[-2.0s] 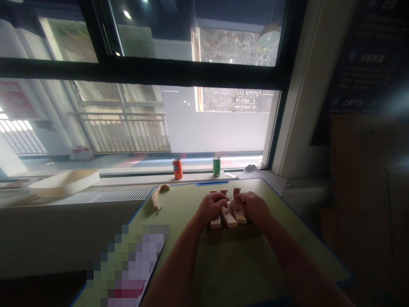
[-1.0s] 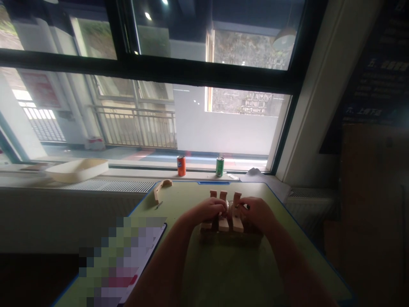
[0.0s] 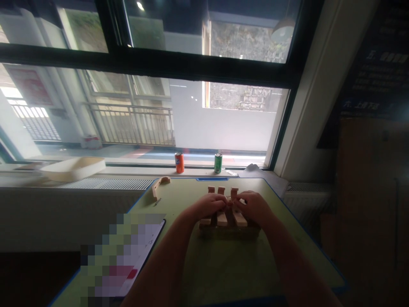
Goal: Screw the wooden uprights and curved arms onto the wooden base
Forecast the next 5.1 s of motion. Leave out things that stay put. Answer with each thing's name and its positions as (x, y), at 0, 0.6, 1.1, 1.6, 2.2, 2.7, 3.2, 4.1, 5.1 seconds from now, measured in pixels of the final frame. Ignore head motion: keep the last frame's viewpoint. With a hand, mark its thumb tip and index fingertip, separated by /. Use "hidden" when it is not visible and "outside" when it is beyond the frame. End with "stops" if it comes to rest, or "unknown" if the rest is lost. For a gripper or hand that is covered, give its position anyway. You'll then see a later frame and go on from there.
black-handled screwdriver: (242, 201) (254, 196) (251, 186) (247, 183) (243, 187) (242, 187) (231, 180) (236, 181) (236, 182)
left hand: (224, 205)/(229, 209) (223, 198)/(226, 205) (222, 197)/(224, 204) stops
right hand: (237, 201)/(234, 202) (256, 183)/(262, 169) (249, 186)/(250, 174) (247, 187)/(246, 177) (247, 187)/(245, 178) (244, 187)/(243, 178) (231, 175)/(224, 169) (235, 172)/(230, 168) (234, 172)/(233, 170)

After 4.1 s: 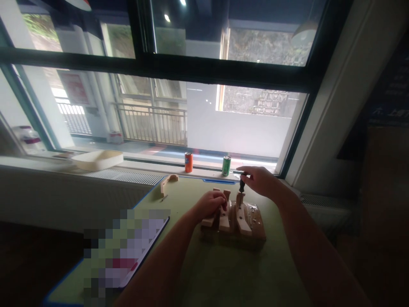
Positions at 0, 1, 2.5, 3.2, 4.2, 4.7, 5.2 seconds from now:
right hand: (242, 177)/(237, 172) (241, 176)/(240, 174) (237, 179)/(231, 178) (237, 180)/(231, 178) (235, 184)/(241, 186) (236, 182)/(233, 181) (235, 183)/(229, 178)

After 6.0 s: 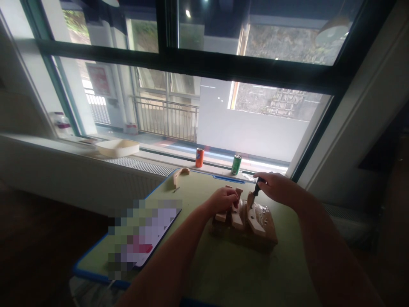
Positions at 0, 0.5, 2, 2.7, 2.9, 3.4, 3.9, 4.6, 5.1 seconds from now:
right hand: (257, 183)/(255, 180) (256, 182)/(253, 176) (252, 183)/(253, 179) (255, 183)/(252, 178) (257, 183)/(253, 183) (259, 182)/(257, 179) (253, 185)/(262, 190) (255, 183)/(263, 189) (255, 182)/(253, 183)

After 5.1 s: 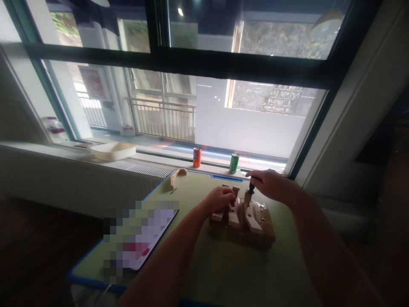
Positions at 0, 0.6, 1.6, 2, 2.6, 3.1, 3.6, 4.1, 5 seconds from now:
black-handled screwdriver: (251, 189) (253, 191) (252, 192) (254, 193) (250, 190) (268, 186) (264, 192) (264, 194) (265, 196)
left hand: (233, 197)/(235, 203) (233, 197)/(234, 203) (233, 197)/(234, 203) (233, 197)/(235, 203) (233, 197)/(235, 203) (235, 197)/(237, 201) (243, 199)/(240, 203) (246, 212)/(246, 211) (253, 208)/(255, 207)
right hand: (250, 180)/(249, 181) (248, 184)/(250, 185) (249, 183)/(247, 184) (248, 184)/(261, 192) (243, 187)/(254, 192) (273, 188)/(271, 186) (270, 195)/(267, 192) (270, 194)/(267, 195) (272, 195)/(270, 196)

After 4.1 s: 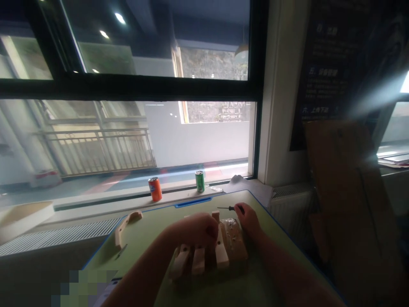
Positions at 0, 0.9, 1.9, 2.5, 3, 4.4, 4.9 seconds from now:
black-handled screwdriver: (232, 208) (234, 209) (234, 208) (229, 196) (217, 212) (220, 219) (216, 221)
left hand: (214, 244)/(215, 240) (220, 234)/(223, 231) (221, 242)/(223, 240) (218, 245)/(222, 239) stops
right hand: (237, 206)/(235, 207) (239, 207)/(238, 207) (240, 207)/(238, 207) (234, 188)/(232, 181) (211, 208)/(207, 199) (210, 205)/(227, 203) (214, 211)/(208, 202)

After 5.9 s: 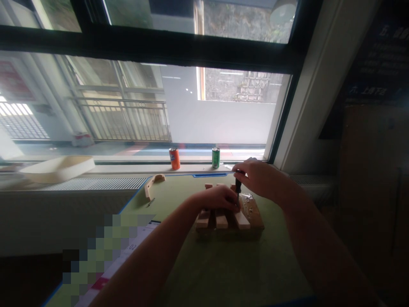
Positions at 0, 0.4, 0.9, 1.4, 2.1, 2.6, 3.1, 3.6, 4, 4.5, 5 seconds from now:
right hand: (237, 174)/(238, 176) (232, 178)/(239, 178) (237, 176)/(236, 173) (238, 175)/(248, 177) (238, 177)/(246, 178) (240, 177)/(240, 178) (238, 177)/(239, 175) (233, 182)/(242, 180) (234, 177)/(242, 185) stops

